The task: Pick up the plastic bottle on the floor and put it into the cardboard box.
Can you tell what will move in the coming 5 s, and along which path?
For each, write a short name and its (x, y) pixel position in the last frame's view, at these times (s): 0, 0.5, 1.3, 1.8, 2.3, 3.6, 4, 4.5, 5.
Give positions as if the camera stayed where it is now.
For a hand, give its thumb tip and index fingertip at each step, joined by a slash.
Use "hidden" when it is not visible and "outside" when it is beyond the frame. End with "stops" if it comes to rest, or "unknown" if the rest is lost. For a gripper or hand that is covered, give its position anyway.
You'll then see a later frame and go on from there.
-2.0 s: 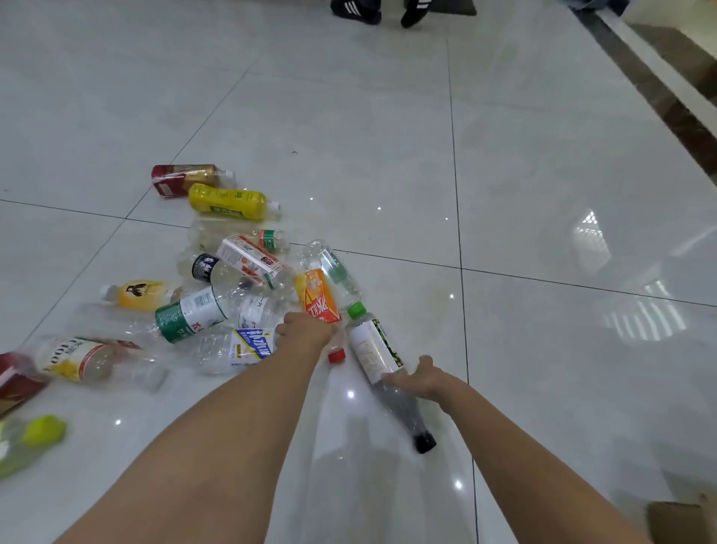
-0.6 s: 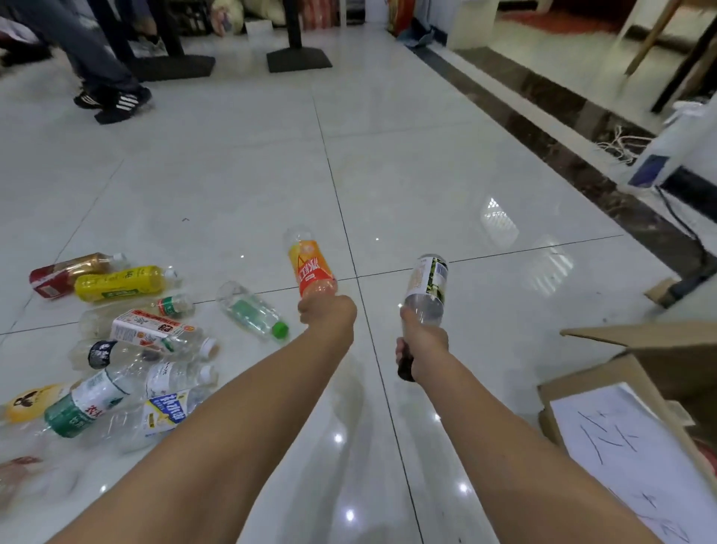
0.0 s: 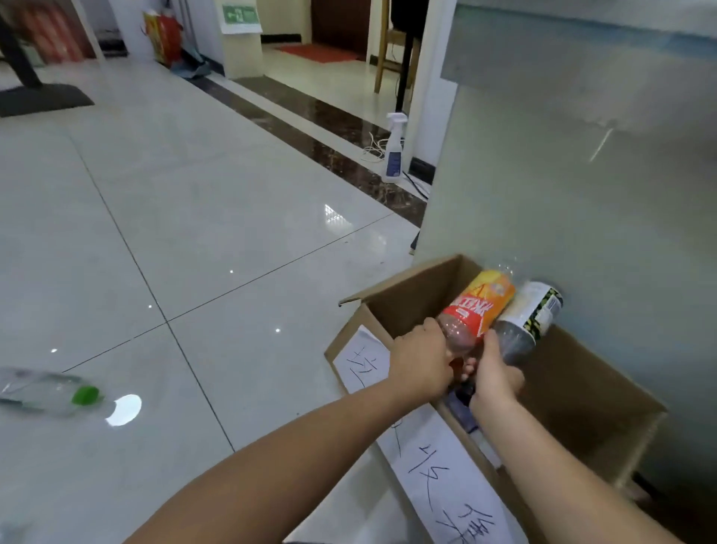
orange and red label bottle: (478, 305) (460, 358) (457, 357) hidden hidden hidden hidden hidden hidden
black-capped bottle with white and black label: (521, 325) (495, 406) (507, 399) (517, 394) stops
left hand: (447, 357)/(437, 329) (431, 378)/(424, 353) (450, 358)/(443, 349) (433, 339)/(436, 332) outside outside outside outside outside
right hand: (485, 329)/(488, 358) (457, 393)/(448, 417) unknown

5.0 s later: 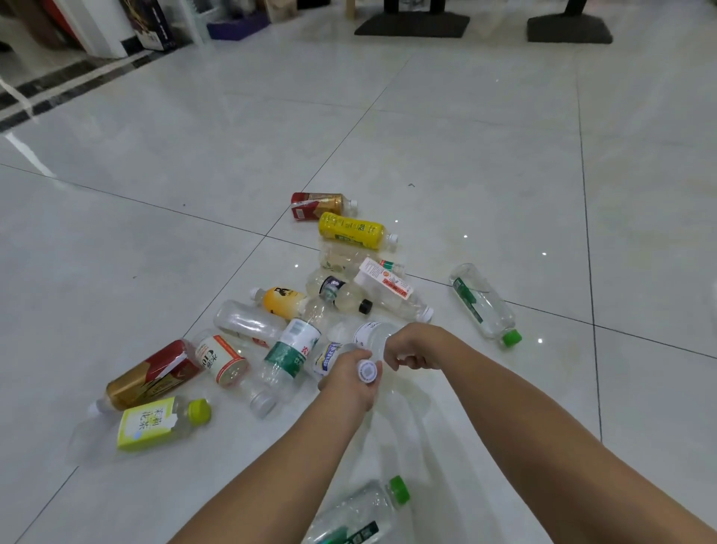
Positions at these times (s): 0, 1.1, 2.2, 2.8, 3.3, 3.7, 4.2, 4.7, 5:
clear bottle with blue and yellow label: (336, 360) outside hidden hidden hidden hidden hidden hidden hidden
left hand: (372, 349)/(350, 356) outside unknown
right hand: (402, 365)/(404, 356) outside unknown

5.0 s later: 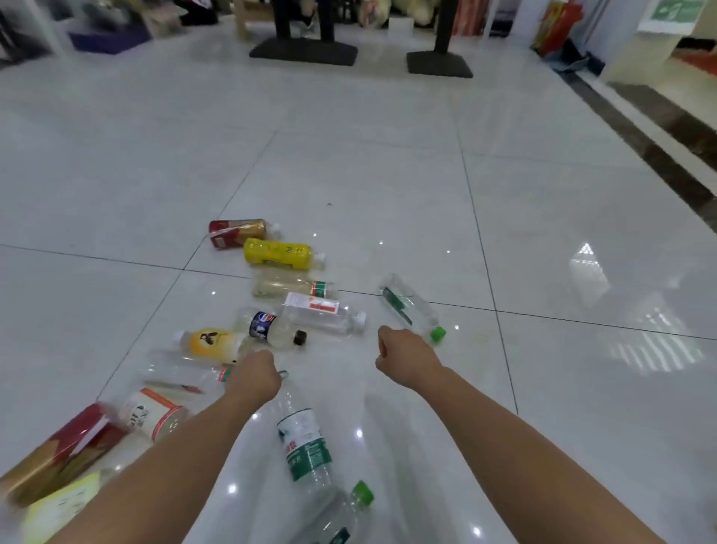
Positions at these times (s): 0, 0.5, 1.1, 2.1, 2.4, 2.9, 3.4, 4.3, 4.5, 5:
water bottle with green and white label: (303, 441) (303, 441) (294, 404) (331, 360) (328, 359) (339, 340) (432, 332) outside outside outside
clear green-capped bottle: (334, 524) (334, 524) (334, 524) (298, 424) (286, 392) (323, 403) (380, 369) outside outside outside
left hand: (267, 370)/(266, 373) (311, 426)/(259, 403) (362, 446)/(335, 438) (266, 369)/(262, 380) (234, 374)/(217, 391) (295, 417)/(315, 437) (409, 397)/(399, 394) outside outside outside
right hand: (385, 353)/(383, 347) (312, 444)/(281, 379) (349, 401)/(344, 379) (392, 376)/(387, 374) (387, 379)/(384, 375) (384, 380)/(385, 372) (442, 390)/(449, 385) outside outside outside

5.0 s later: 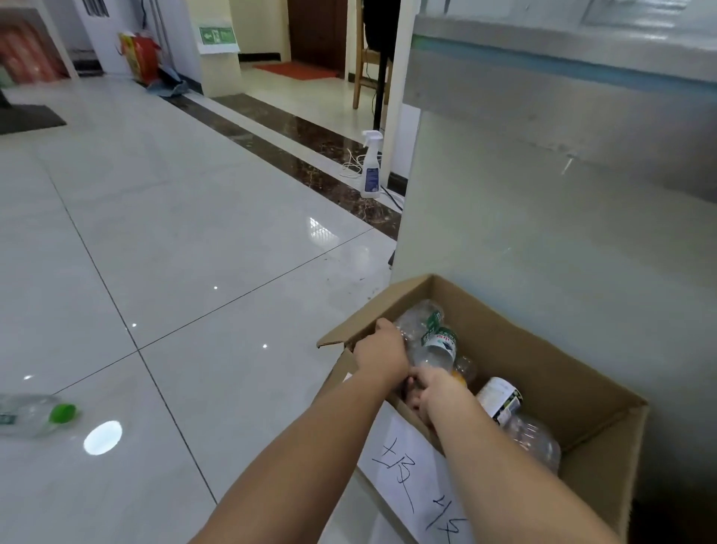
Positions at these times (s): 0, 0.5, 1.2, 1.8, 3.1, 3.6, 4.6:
water bottle with green and white label: (437, 350) (427, 359) hidden hidden hidden hidden (422, 378)
clear green-capped bottle: (417, 323) (410, 329) hidden hidden hidden hidden (398, 357)
clear green-capped bottle: (28, 415) (28, 415) (28, 415) (22, 414) outside (7, 409) (544, 420)
clear bottle with white and red label: outside outside outside outside outside outside (517, 378)
left hand: (385, 348)/(375, 322) (382, 358)/(374, 333) outside outside outside outside (517, 423)/(482, 373)
right hand: (402, 378)/(412, 379) (394, 379)/(391, 400) (210, 312)/(214, 320) (9, 429)/(38, 407) outside outside (502, 441)/(528, 458)

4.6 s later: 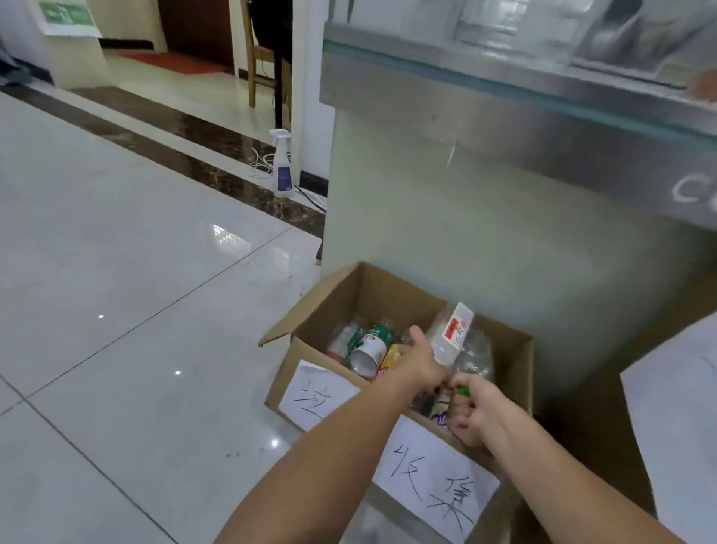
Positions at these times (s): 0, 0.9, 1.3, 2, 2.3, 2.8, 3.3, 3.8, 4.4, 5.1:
clear green-capped bottle: (473, 361) (481, 398) stops
clear bottle with white and red label: (448, 334) (451, 384) stops
bottle with lime label and cap: hidden hidden hidden hidden hidden hidden hidden outside (387, 322) (362, 333)
C100 bottle with cream label: hidden hidden hidden hidden hidden hidden hidden outside (447, 347) (428, 355)
left hand: (453, 371)/(419, 338) (366, 363)/(363, 341) outside unknown
right hand: (444, 387)/(466, 392) (429, 380)/(443, 385) outside/(8, 419) unknown

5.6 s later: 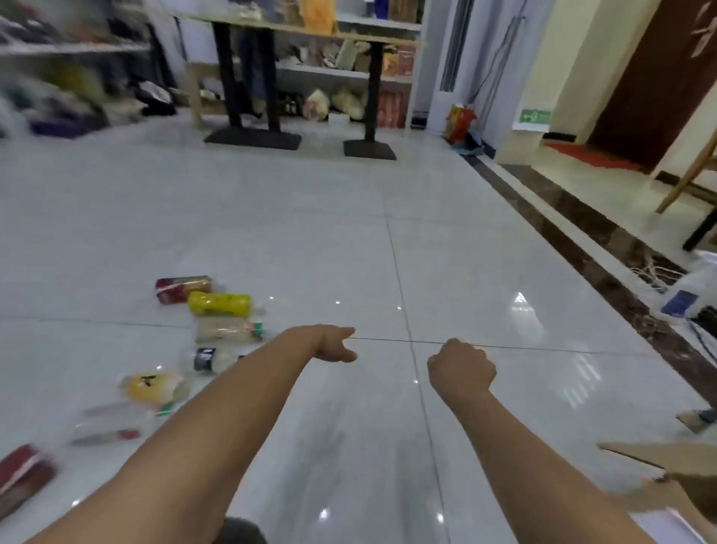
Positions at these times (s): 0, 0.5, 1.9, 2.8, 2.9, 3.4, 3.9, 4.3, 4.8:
red and gold label bottle: (20, 477) (20, 477) (71, 467) (555, 354) (679, 416) outside outside outside outside
clear bottle with red and green neck band: (118, 423) (118, 423) (136, 446) (680, 399) outside outside outside outside outside
left hand: (355, 352)/(351, 322) outside (76, 502)/(38, 496) (555, 424)/(547, 376) (662, 486)/(659, 432) outside outside outside outside
right hand: (446, 363)/(452, 355) (35, 465)/(70, 429) (128, 504)/(139, 493) (614, 418)/(625, 432) (708, 485)/(716, 502) outside outside outside outside

